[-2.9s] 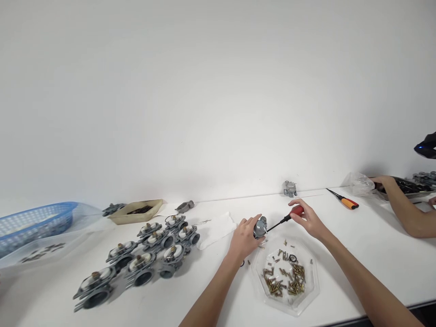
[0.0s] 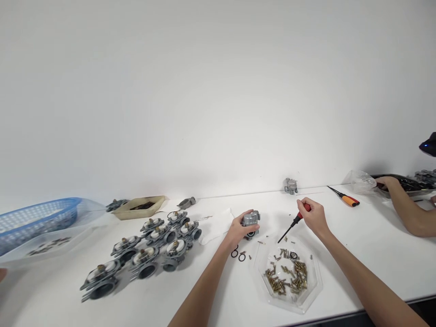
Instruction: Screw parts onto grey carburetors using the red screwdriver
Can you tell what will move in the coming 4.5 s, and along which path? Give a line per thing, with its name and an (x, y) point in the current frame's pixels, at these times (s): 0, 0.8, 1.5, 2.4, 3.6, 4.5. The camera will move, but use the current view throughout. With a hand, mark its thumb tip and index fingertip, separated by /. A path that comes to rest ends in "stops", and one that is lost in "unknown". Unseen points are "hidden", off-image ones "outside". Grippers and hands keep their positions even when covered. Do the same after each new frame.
grey carburetor: (251, 223) (257, 223) stops
red-handled screwdriver: (295, 222) (288, 214) stops
left hand: (258, 225)/(254, 210) (261, 231)/(261, 212) stops
right hand: (298, 201)/(303, 212) (293, 200)/(297, 205) (291, 203)/(292, 206) (291, 207)/(288, 203) (291, 211)/(290, 205) (290, 205)/(293, 204)

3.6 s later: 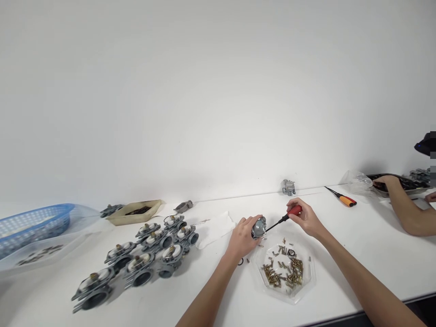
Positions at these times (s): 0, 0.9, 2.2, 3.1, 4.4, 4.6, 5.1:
grey carburetor: (259, 228) (257, 226) (252, 222) stops
red-handled screwdriver: (284, 219) (284, 216) (293, 208) stops
left hand: (260, 236)/(264, 216) (259, 235)/(261, 215) (256, 227)/(255, 210) (255, 230)/(253, 208) (251, 228)/(246, 211) (248, 223)/(243, 214) (259, 230)/(247, 209)
right hand: (289, 213)/(288, 206) (288, 207)/(291, 205) (300, 196)/(303, 198) (296, 198)/(299, 201) (298, 196)/(300, 196) stops

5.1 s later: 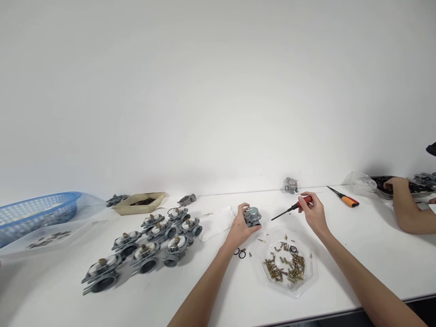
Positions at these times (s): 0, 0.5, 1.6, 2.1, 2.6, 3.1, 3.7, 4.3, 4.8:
grey carburetor: (252, 217) (255, 219) (261, 222) (260, 222) (260, 223) (259, 222) (252, 215) (250, 215) (248, 215)
red-handled screwdriver: (293, 208) (290, 208) (287, 213) (287, 213) (287, 212) (304, 197) hidden hidden hidden
left hand: (261, 226)/(249, 205) (260, 229)/(255, 206) (258, 232)/(262, 207) (258, 232)/(262, 206) (258, 232)/(261, 207) (259, 232)/(259, 207) (257, 223)/(249, 201) (254, 222)/(246, 202) (256, 221)/(244, 207)
right hand: (299, 196)/(301, 195) (296, 199)/(301, 197) (292, 202)/(296, 204) (293, 206)/(294, 204) (293, 207)/(294, 206) (305, 193)/(302, 192) (262, 216)/(260, 216) (258, 215)/(255, 215) (271, 217)/(271, 218)

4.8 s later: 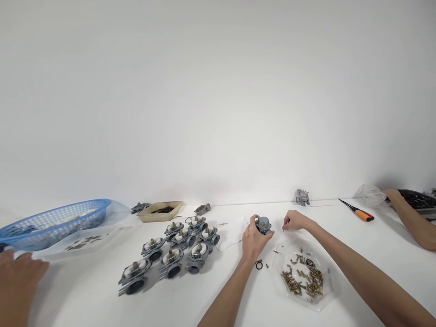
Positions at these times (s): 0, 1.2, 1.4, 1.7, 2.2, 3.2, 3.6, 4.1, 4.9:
right hand: (285, 228)/(285, 229) (311, 205)/(312, 207) (310, 207)/(310, 208) (310, 207)/(311, 207) (314, 203)/(315, 205) (308, 208)/(310, 210) (312, 205)/(315, 208) (311, 207)/(314, 208) (308, 210)/(312, 211)

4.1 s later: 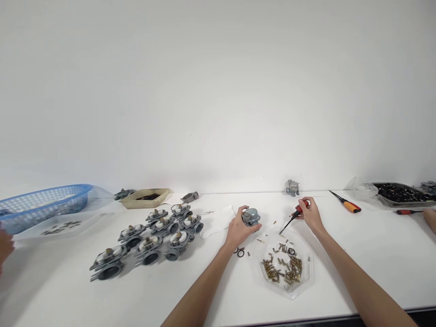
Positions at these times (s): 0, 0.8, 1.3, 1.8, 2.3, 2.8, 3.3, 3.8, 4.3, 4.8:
red-handled screwdriver: (294, 216) (293, 218) (293, 218) (295, 216) (296, 207) (287, 208) stops
left hand: (259, 224)/(248, 208) (259, 224)/(249, 208) (259, 224)/(249, 208) (259, 225)/(249, 208) (264, 229)/(255, 209) stops
right hand: (298, 198)/(302, 200) (295, 202)/(299, 203) (295, 208)/(300, 203) (297, 205)/(302, 201) (301, 196)/(307, 194) (294, 197)/(298, 194) stops

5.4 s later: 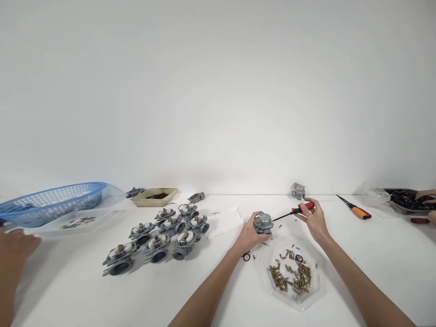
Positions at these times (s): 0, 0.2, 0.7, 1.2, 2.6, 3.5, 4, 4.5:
right hand: (301, 202)/(304, 199) (299, 202)/(303, 200) (302, 201)/(308, 198) (300, 203)/(306, 199) (300, 207)/(297, 199) (297, 210)/(298, 207) stops

